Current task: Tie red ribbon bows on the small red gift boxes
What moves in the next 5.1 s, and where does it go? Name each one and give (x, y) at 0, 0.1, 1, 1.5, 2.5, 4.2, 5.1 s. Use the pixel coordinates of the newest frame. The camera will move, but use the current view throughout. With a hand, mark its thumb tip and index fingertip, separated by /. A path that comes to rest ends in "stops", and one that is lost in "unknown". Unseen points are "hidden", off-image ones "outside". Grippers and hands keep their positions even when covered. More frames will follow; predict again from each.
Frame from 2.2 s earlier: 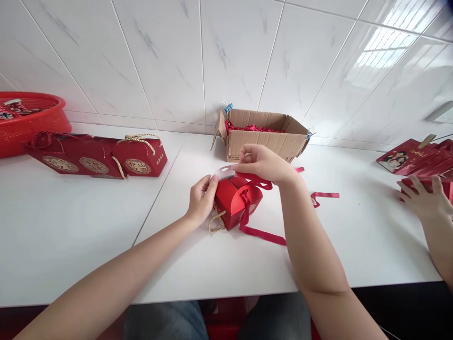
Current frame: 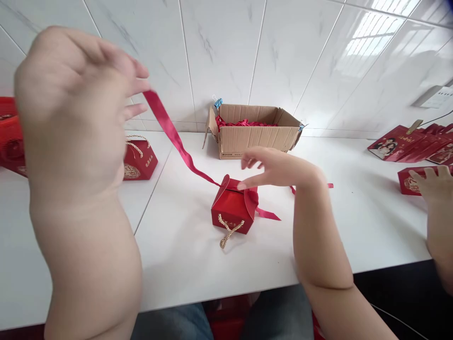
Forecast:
small red gift box with gold cord: (234, 206) (234, 206) (233, 206) (239, 207) (238, 207) (240, 203) (236, 196)
red satin ribbon: hidden hidden (251, 184) (238, 190) (251, 175) (254, 157) (248, 149)
right hand: (241, 190)/(241, 175) (252, 195)/(256, 182) (258, 191)/(254, 189) (243, 204)/(244, 193) (269, 173)/(262, 168) (254, 133)/(245, 156) (246, 131)/(250, 160)

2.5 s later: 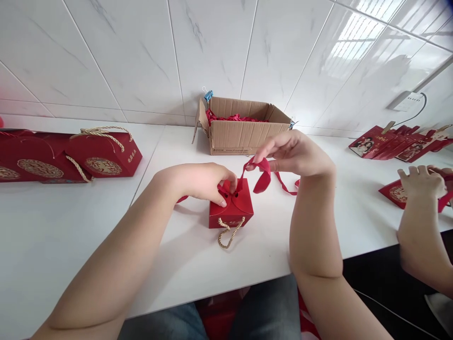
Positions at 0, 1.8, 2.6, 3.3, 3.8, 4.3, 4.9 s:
small red gift box with gold cord: (231, 204) (234, 200) (230, 193) stops
red satin ribbon: (244, 172) (248, 153) (243, 144) (239, 156) (235, 172) (231, 174) (232, 176)
left hand: (224, 205)/(230, 196) (240, 140)/(238, 119) unknown
right hand: (264, 169)/(256, 165) (250, 127)/(239, 152) (241, 124)/(244, 156) (260, 131)/(267, 161) (262, 145)/(272, 149) (240, 178)/(237, 174) (236, 175)/(239, 176)

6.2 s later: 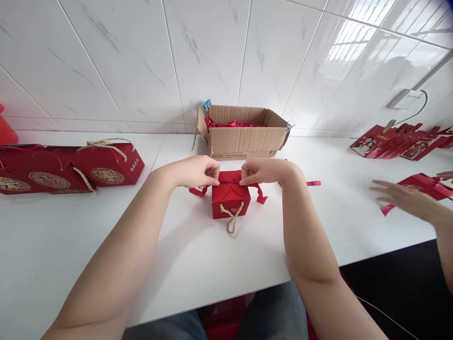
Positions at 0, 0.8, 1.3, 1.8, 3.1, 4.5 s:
small red gift box with gold cord: (231, 196) (231, 196) (230, 196) (233, 198) (240, 202) (239, 202)
red satin ribbon: (231, 183) (234, 184) (234, 186) (234, 184) (246, 178) (244, 179)
left hand: (218, 187)/(213, 185) (221, 187)/(227, 183) (221, 189)/(227, 184) (224, 190)/(232, 184) (254, 176)/(248, 173) (247, 167)/(248, 169)
right hand: (241, 185)/(249, 184) (251, 195)/(254, 187) (251, 194)/(253, 194) (250, 179)/(250, 184) (245, 177)/(241, 172) (248, 174)/(241, 175)

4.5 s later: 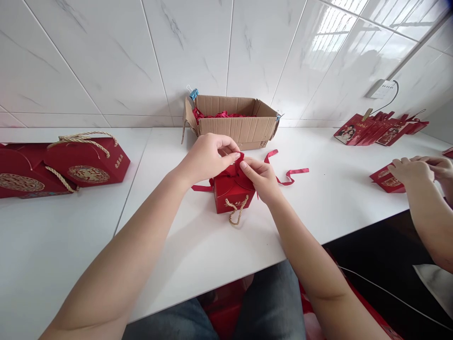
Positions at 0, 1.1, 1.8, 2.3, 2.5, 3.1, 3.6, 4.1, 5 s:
left hand: (239, 156)/(240, 159) (224, 178)/(223, 179) (233, 164)/(240, 155) (237, 157)/(233, 153) (241, 171)/(232, 168) (243, 165)/(235, 166) (241, 162)/(236, 164) (244, 165)/(239, 162) (237, 166)/(236, 172)
right hand: (240, 163)/(234, 165) (241, 168)/(246, 172) (239, 172)/(238, 172) (234, 172)/(235, 180) (236, 169)/(241, 168) (240, 165)/(245, 153) (243, 164)/(241, 168) (243, 165)/(245, 173) (249, 156)/(245, 171)

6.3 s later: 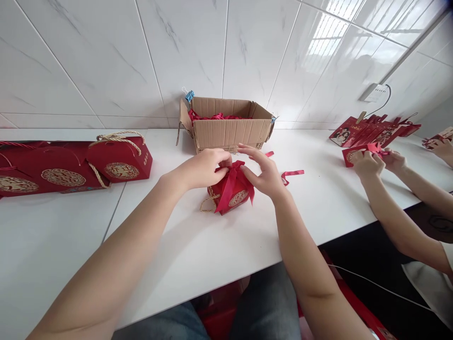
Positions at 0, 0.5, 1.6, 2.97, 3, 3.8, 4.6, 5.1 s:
right hand: (244, 168)/(237, 152) (248, 168)/(228, 171) (233, 175)/(228, 174) (234, 181)/(227, 182) (236, 179)/(228, 181) (241, 175)/(235, 174) (242, 176)/(233, 176) (245, 179)/(231, 177)

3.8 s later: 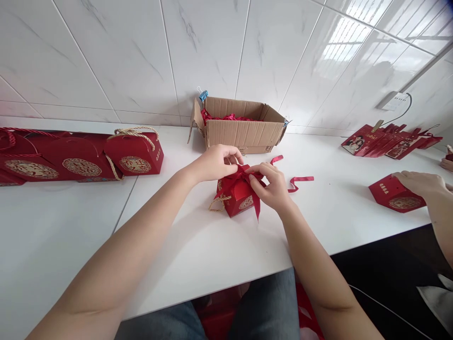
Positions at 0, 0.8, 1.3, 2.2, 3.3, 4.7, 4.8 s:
right hand: (253, 177)/(246, 175) (254, 178)/(245, 178) (256, 181)/(242, 178) (247, 179)/(251, 179) (255, 179)/(255, 183) (246, 179)/(245, 179) (247, 180)/(243, 179)

